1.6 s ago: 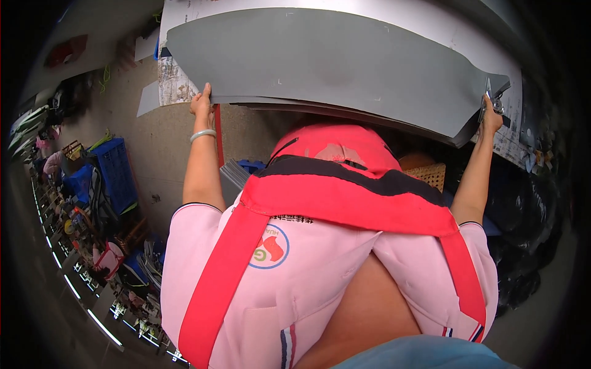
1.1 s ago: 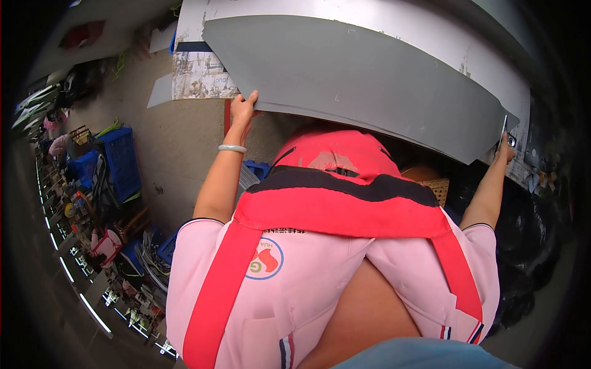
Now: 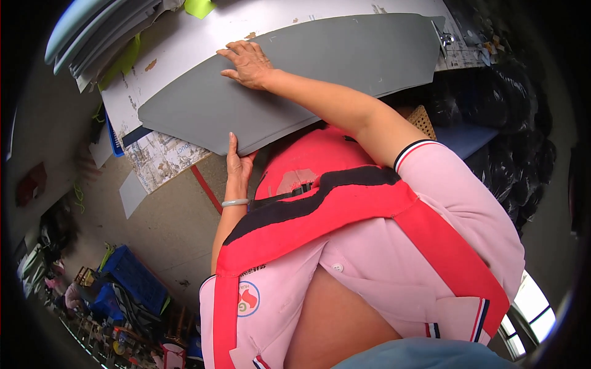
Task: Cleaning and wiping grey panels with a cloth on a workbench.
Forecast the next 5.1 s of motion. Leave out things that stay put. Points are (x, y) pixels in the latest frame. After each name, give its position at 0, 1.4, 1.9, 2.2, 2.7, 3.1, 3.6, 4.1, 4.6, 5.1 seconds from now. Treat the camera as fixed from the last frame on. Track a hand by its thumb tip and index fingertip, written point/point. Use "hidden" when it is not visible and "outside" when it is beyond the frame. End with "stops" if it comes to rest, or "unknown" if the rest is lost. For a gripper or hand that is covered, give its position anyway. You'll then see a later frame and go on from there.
metal scissors: (443, 39) (462, 54) stops
white wiping cloth: hidden (494, 61) (477, 54) (485, 60) (414, 33) (417, 22) (394, 22) (405, 33) (392, 50) (420, 67)
left hand: (232, 132)/(239, 130) (342, 66)/(339, 44) (343, 68)/(339, 46) (345, 65)/(342, 43) (352, 63)/(350, 43) (361, 62)/(358, 43) (361, 62)/(358, 44) unknown
right hand: (226, 74)/(223, 53) (457, 44)/(453, 48) (479, 58)/(484, 59) (487, 63)/(484, 62) (388, 41)/(387, 32) (397, 27)/(392, 19) (387, 32)/(379, 24) (400, 39)/(393, 32) (383, 59)/(376, 54) (417, 78)/(409, 71)

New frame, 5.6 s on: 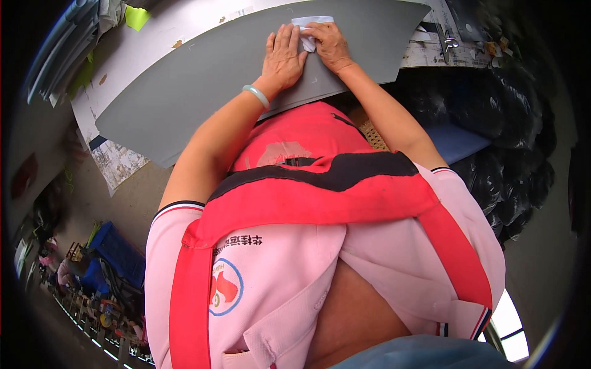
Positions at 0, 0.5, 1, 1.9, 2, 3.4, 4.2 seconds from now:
white wiping cloth: (311, 30) (292, 30) (232, 42) (185, 72) (172, 66) (158, 103) (142, 90)
left hand: (306, 52)/(297, 27) (250, 58)/(241, 38) (192, 96)/(179, 84) (175, 99)/(156, 93) (172, 93)/(154, 87) (152, 125)/(145, 116) (154, 126)/(142, 119)
right hand: (317, 37)/(304, 31) (302, 37)/(286, 31) (245, 47)/(231, 45) (195, 73)/(179, 75) (179, 58)/(162, 60) (172, 100)/(162, 110) (151, 90)/(143, 94)

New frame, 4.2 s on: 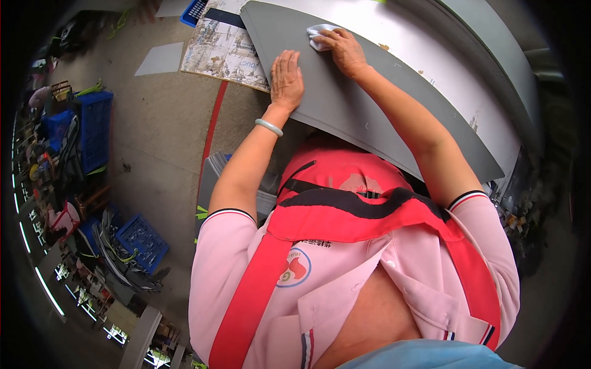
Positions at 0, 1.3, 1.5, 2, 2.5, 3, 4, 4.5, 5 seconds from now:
white wiping cloth: (320, 36) (304, 48) (315, 41) (268, 18) (372, 71) (406, 78) (410, 135) (410, 193) (457, 199)
left hand: (299, 69)/(298, 53) (274, 64)/(265, 56) (286, 65)/(268, 55) (290, 72)/(262, 60) (277, 69)/(253, 60) (272, 65)/(248, 57) (263, 64)/(242, 59) stops
right hand: (327, 45)/(316, 38) (315, 57)/(299, 53) (322, 49)/(309, 42) (278, 25)/(266, 22) (379, 83)/(369, 71) (410, 88)/(404, 75) (409, 150)/(407, 139) (411, 207)/(409, 195) (452, 207)/(456, 197)

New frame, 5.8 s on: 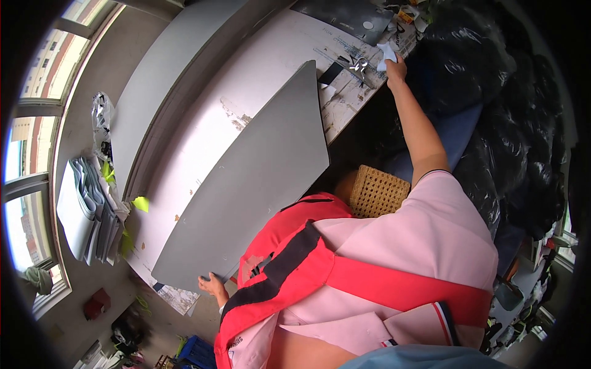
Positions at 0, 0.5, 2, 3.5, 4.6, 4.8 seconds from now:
stack of curved grey panels: (254, 180) (254, 180) (240, 172) (208, 289) (188, 342) (180, 343)
white wiping cloth: (387, 55) (406, 24) hidden hidden hidden hidden
left hand: (208, 271)/(195, 275) (210, 271)/(197, 271) (187, 268)/(191, 262) (216, 361)/(212, 357) outside outside
right hand: (387, 59)/(391, 52) (401, 29)/(412, 22) (329, 105)/(313, 91) (164, 327)/(159, 313) (158, 361)/(157, 358) (151, 358)/(150, 355)

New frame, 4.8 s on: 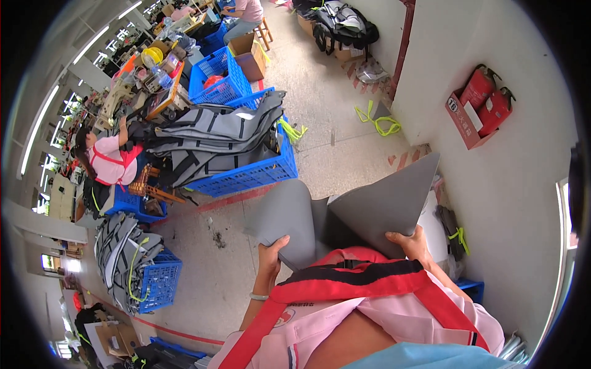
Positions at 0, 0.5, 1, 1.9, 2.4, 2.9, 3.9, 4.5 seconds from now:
stack of curved grey panels: (331, 221) (308, 93) (295, 37) (279, 3) outside outside outside outside
left hand: (288, 239)/(280, 227) (281, 113)/(273, 113) (278, 48)/(275, 49) (270, 7)/(268, 7) outside outside outside outside
right hand: (390, 234)/(392, 223) (350, 90)/(351, 89) (326, 32)/(328, 34) outside outside outside outside outside

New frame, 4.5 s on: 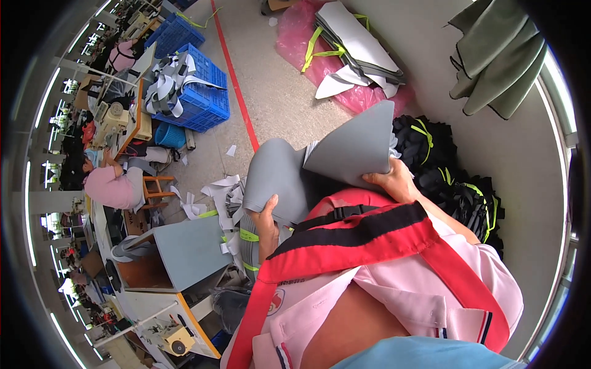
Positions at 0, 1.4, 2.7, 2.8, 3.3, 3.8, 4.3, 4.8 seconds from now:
stack of curved grey panels: (312, 171) (306, 2) (356, 35) (351, 39) (355, 40) stops
left hand: (277, 199)/(263, 189) (265, 13)/(264, 12) (326, 14)/(322, 16) (325, 20)/(320, 22) (322, 21)/(318, 25) (324, 20)/(320, 24) (321, 37)/(319, 39) (328, 18)/(328, 20)
right hand: (369, 179)/(370, 169) (344, 20)/(350, 26) (381, 78)/(381, 82) (382, 85)/(381, 88) (391, 75)/(392, 81) (397, 83)/(396, 89) (351, 66)/(352, 73) (318, 53)/(318, 56)

